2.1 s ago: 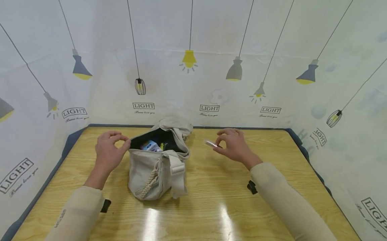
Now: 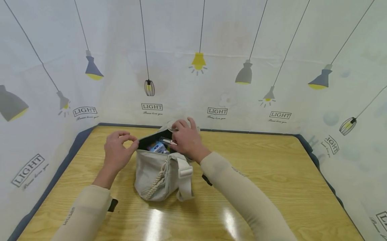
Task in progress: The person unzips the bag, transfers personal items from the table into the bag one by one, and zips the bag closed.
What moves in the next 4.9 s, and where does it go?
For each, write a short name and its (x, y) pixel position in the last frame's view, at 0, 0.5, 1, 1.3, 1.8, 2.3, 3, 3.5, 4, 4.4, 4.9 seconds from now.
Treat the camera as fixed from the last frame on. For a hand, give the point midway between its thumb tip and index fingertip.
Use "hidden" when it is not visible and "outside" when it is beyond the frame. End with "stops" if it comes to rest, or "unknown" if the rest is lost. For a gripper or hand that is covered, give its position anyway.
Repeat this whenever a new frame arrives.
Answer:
light grey fabric shoulder bag: (164, 165) (165, 165) (165, 165) (165, 164) (166, 165) (168, 165) (186, 166) (191, 166) (196, 167) stops
left hand: (140, 141) (141, 141) (141, 141) (142, 141) (143, 140) (161, 127) (187, 136) (199, 165) (210, 183) (209, 178) (209, 174)
right hand: (175, 144) (179, 136) (190, 141) (192, 150) (192, 146) (186, 131) (206, 135) (212, 140) (222, 159) (221, 174) (219, 180)

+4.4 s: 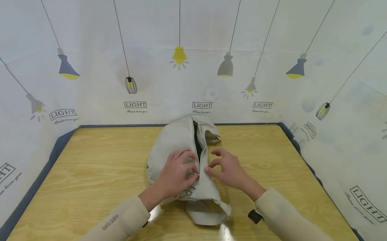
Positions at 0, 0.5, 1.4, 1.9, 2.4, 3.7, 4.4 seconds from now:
left hand: (196, 172) (196, 168) (193, 152) (193, 153) (193, 152) (190, 141) (189, 135)
right hand: (207, 167) (206, 173) (206, 174) (200, 160) (201, 160) (199, 150) (199, 147)

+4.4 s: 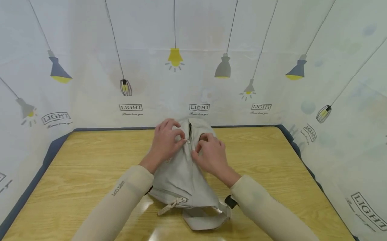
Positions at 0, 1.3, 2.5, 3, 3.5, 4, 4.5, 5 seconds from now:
light grey fabric shoulder bag: (180, 169) (177, 176) (176, 178) (173, 181) stops
left hand: (186, 139) (178, 135) (180, 127) (177, 122) (170, 121) (170, 126) (167, 123) (167, 128)
right hand: (196, 151) (193, 156) (188, 152) (184, 157) (184, 158) (185, 152) (185, 154) (187, 157)

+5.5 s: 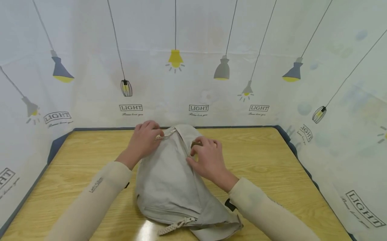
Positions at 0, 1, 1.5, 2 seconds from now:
light grey fabric shoulder bag: (173, 179) (174, 180) (184, 180) (181, 172)
left hand: (164, 138) (157, 166) (165, 176) (163, 175)
right hand: (191, 156) (217, 146) (233, 141) (238, 135)

